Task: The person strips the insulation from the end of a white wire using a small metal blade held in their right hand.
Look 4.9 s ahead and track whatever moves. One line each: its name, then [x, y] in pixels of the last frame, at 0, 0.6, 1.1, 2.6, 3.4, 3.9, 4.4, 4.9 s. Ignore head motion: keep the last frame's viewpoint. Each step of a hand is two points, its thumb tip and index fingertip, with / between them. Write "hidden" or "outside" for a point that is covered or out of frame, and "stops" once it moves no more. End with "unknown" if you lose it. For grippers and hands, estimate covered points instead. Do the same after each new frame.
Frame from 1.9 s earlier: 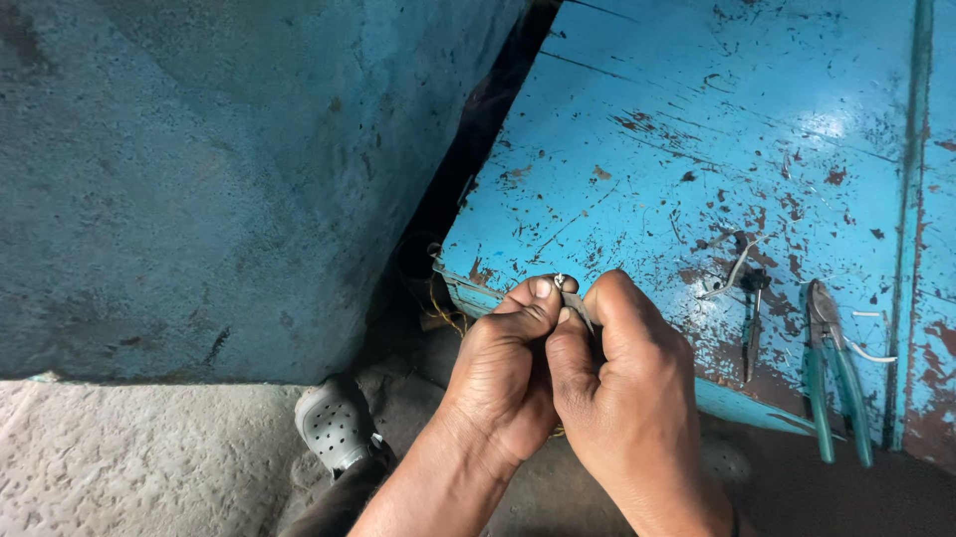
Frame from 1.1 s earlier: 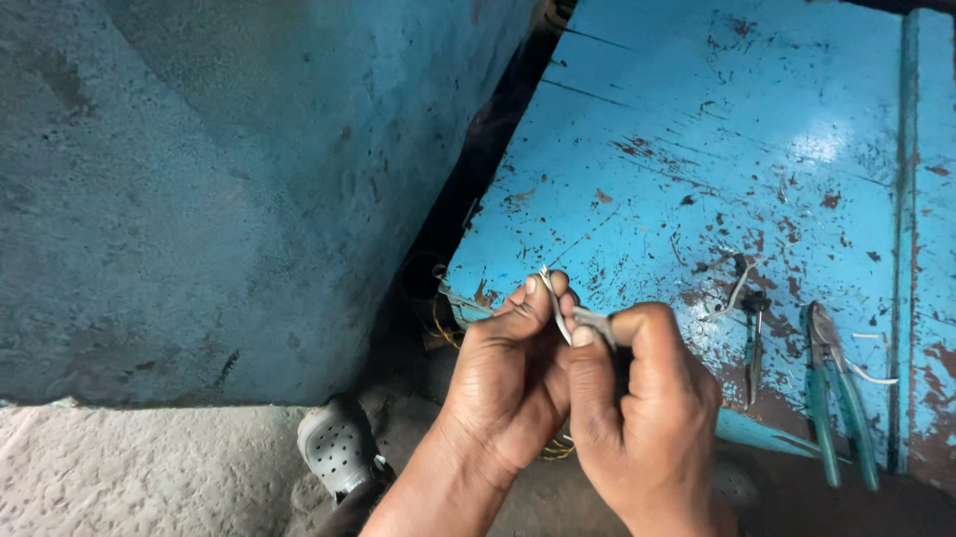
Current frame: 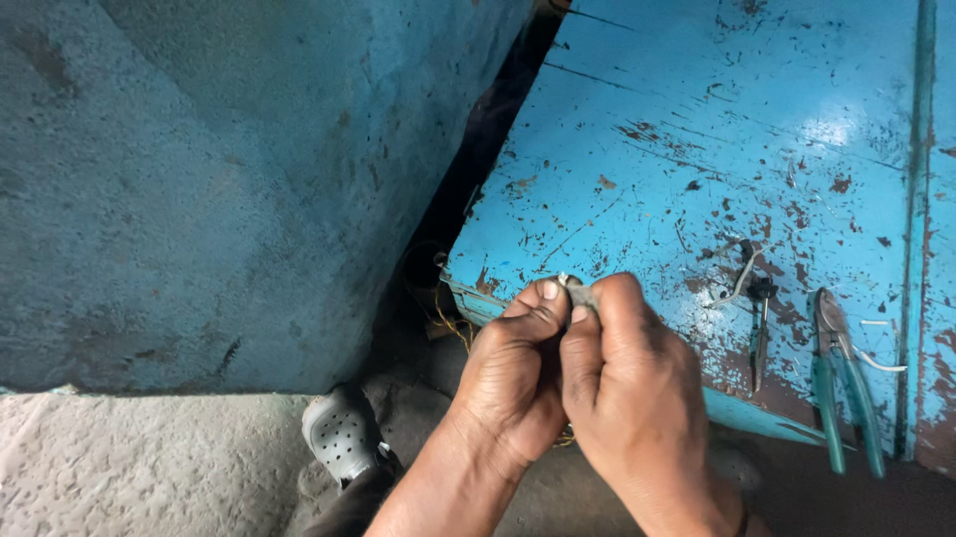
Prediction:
short white wire: [565, 286] [555, 292] [561, 289] [553, 282] [559, 289] [560, 288] [539, 284] [554, 290]
small flat metal blade: [584, 298] [571, 311] [585, 297] [566, 316] [579, 303] [580, 300] [554, 313] [575, 302]
left hand: [555, 284]/[567, 293] [546, 289]/[554, 295] [549, 279]/[567, 285] [539, 282]/[551, 287] [545, 282]/[562, 288] [549, 283]/[561, 290] [526, 285]/[534, 290] [539, 283]/[552, 293]
right hand: [581, 309]/[592, 314] [561, 325]/[583, 328] [576, 309]/[592, 306] [557, 330]/[573, 330] [569, 315]/[586, 315] [571, 312]/[588, 312] [547, 327]/[565, 330] [567, 315]/[584, 315]

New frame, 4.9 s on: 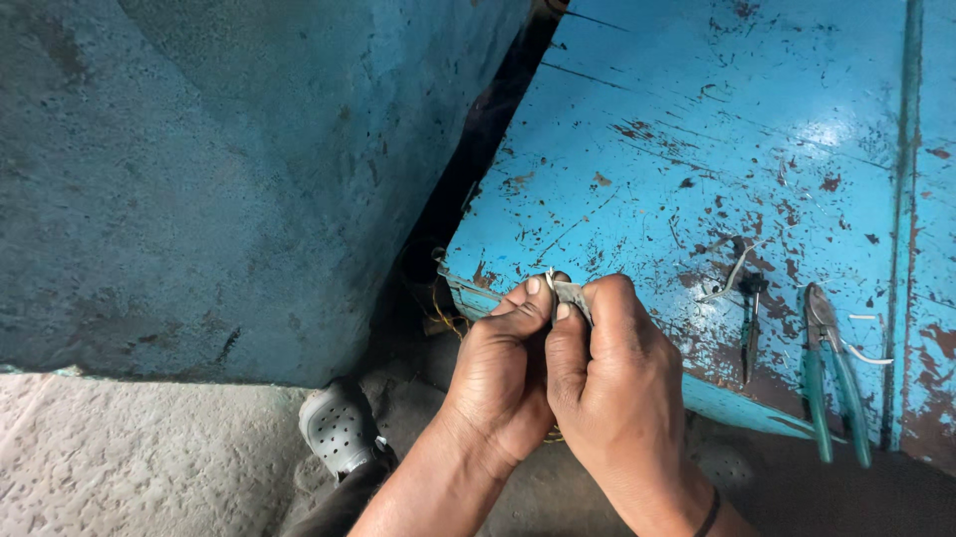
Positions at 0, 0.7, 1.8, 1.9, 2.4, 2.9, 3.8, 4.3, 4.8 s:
short white wire: [553, 286] [552, 286] [557, 327] [564, 328] [594, 340] [603, 341] [610, 327] [610, 331] [603, 349]
small flat metal blade: [574, 297] [570, 297] [665, 284] [653, 287] [686, 295] [682, 290] [677, 304] [681, 305] [665, 292]
left hand: [538, 279]/[551, 289] [539, 283]/[554, 294] [542, 278]/[548, 291] [554, 281]/[559, 297] [594, 292]/[595, 301] [605, 292]/[608, 297] [610, 295]/[613, 299] [614, 298]/[617, 303] [607, 300]/[606, 308]
right hand: [566, 310]/[583, 310] [563, 309]/[580, 309] [651, 297]/[657, 287] [625, 305]/[638, 299] [627, 301]/[619, 296] [644, 300]/[635, 305] [634, 302]/[626, 302] [635, 301]/[626, 302] [636, 315]/[627, 316]

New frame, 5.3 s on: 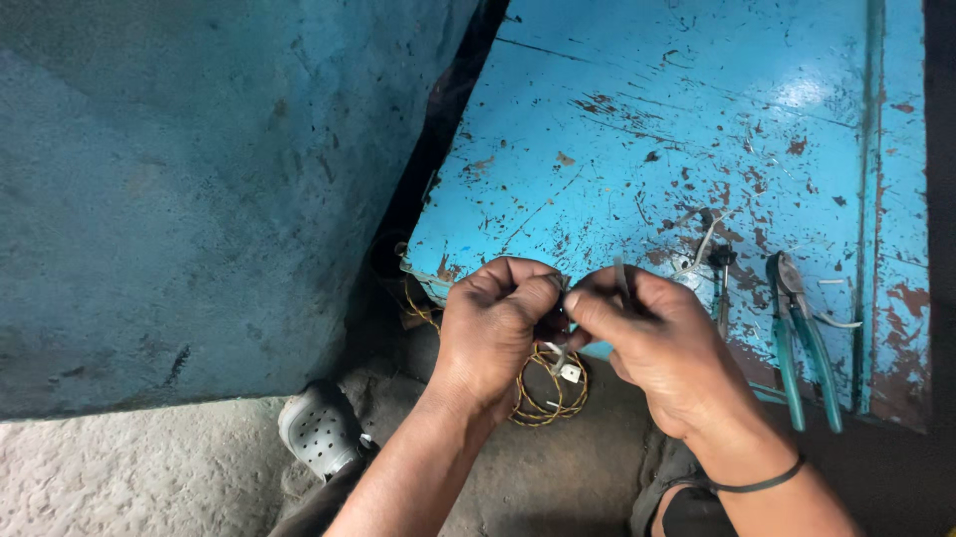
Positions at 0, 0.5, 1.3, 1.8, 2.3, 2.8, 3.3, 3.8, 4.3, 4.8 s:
short white wire: [562, 301] [568, 325] [583, 300] [581, 295] [583, 301] [596, 346] [591, 322] [589, 311] [582, 340] [576, 324]
small flat metal blade: [623, 286] [612, 292] [637, 288] [635, 289] [638, 305] [639, 289] [649, 290] [652, 286] [634, 270] [642, 276]
left hand: [551, 277]/[555, 281] [532, 271]/[536, 282] [551, 262]/[560, 287] [536, 275]/[542, 298] [552, 301]/[552, 299] [560, 301]/[558, 305] [564, 292]/[566, 290] [578, 301]/[579, 306] [568, 297]/[573, 298] [562, 295]/[570, 296]
right hand: [574, 299]/[577, 301] [568, 311]/[562, 305] [589, 300]/[585, 295] [589, 299]/[581, 296] [593, 307]/[590, 287] [592, 310]/[595, 313] [597, 301]/[600, 286] [605, 298]/[591, 295] stops

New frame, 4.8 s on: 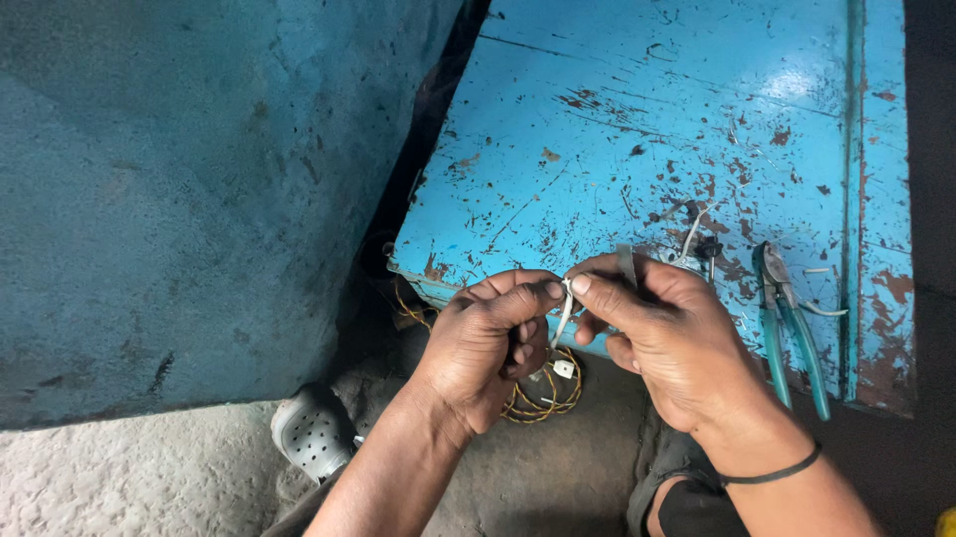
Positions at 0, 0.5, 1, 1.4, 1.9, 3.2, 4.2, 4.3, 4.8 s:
short white wire: [563, 321] [561, 334] [581, 290] [588, 281] [594, 277] [566, 304] [580, 283] [579, 282] [576, 275]
left hand: [548, 291]/[556, 292] [552, 294]/[555, 293] [573, 291]/[569, 296] [585, 288]/[585, 300] [578, 277]/[583, 290] [557, 288]/[559, 296] [575, 294]/[564, 283] [573, 290]/[562, 279] [564, 285]/[557, 271]
right hand: [587, 287]/[578, 288] [583, 292]/[575, 294] [597, 287]/[590, 290] [607, 278]/[604, 293] [607, 276]/[611, 295] [582, 295]/[576, 296] [588, 294]/[582, 285] [591, 289]/[588, 282] [590, 288]/[588, 275]

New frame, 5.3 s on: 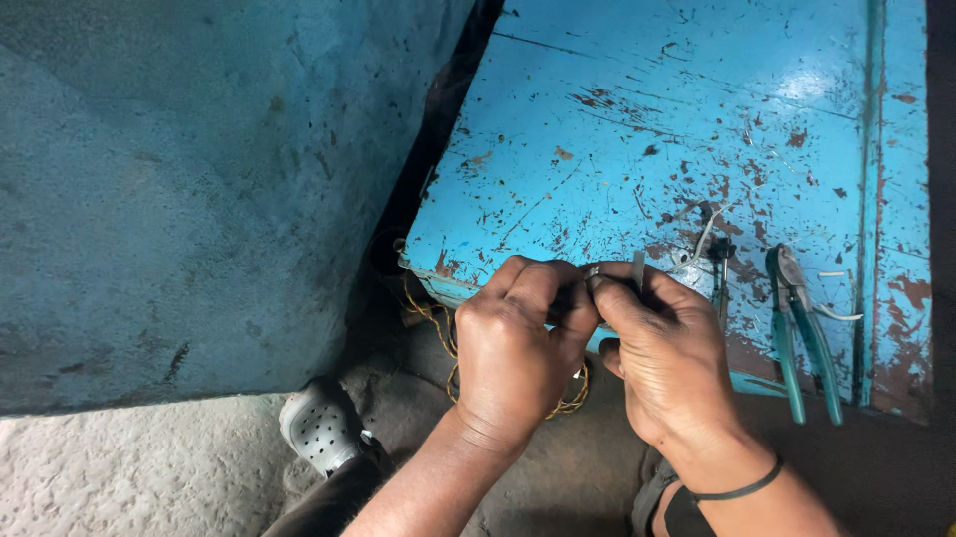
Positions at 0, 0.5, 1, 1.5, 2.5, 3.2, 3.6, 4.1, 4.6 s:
short white wire: [592, 274] [587, 280] [580, 282] [571, 300] [577, 299] [569, 320] [571, 291] [578, 282] [578, 284]
small flat metal blade: [638, 274] [637, 277] [623, 284] [614, 288] [630, 284] [622, 279] [619, 285] stops
left hand: [583, 286]/[574, 278] [571, 286]/[570, 292] [568, 291]/[561, 282] [562, 306]/[560, 299] [565, 306]/[565, 305] [563, 294]/[563, 306] [565, 286]/[566, 296] [567, 292]/[568, 297] [565, 295]/[564, 302]
right hand: [602, 284]/[600, 281] [602, 289]/[602, 282] [596, 292]/[590, 290] [588, 302]/[575, 296] [590, 297]/[580, 297] [588, 303]/[579, 303] [583, 297]/[578, 293] stops

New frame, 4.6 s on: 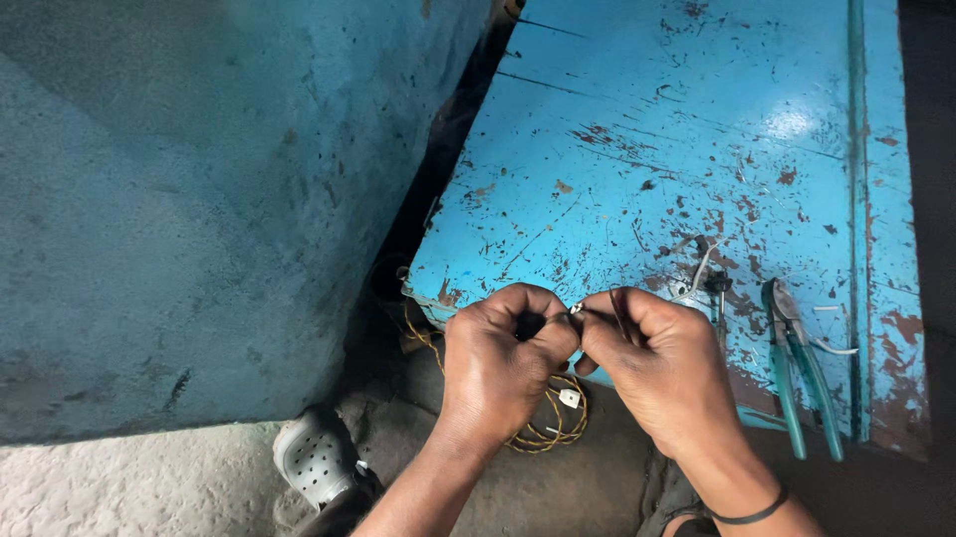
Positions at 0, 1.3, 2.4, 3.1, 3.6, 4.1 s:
short white wire: [575, 312] [566, 301] [554, 315] [562, 309] [562, 325] [562, 344]
small flat metal blade: [618, 316] [615, 311] [600, 316] [610, 320] [605, 321] [598, 307]
left hand: [562, 323]/[562, 330] [555, 310]/[550, 298] [545, 320]/[549, 325] [553, 318]/[555, 323] [552, 323]/[555, 329] [551, 323]/[557, 340]
right hand: [587, 323]/[576, 318] [576, 310]/[573, 307] [575, 324]/[571, 324] [572, 320]/[567, 319] [576, 327]/[570, 330] [570, 332]/[566, 332]

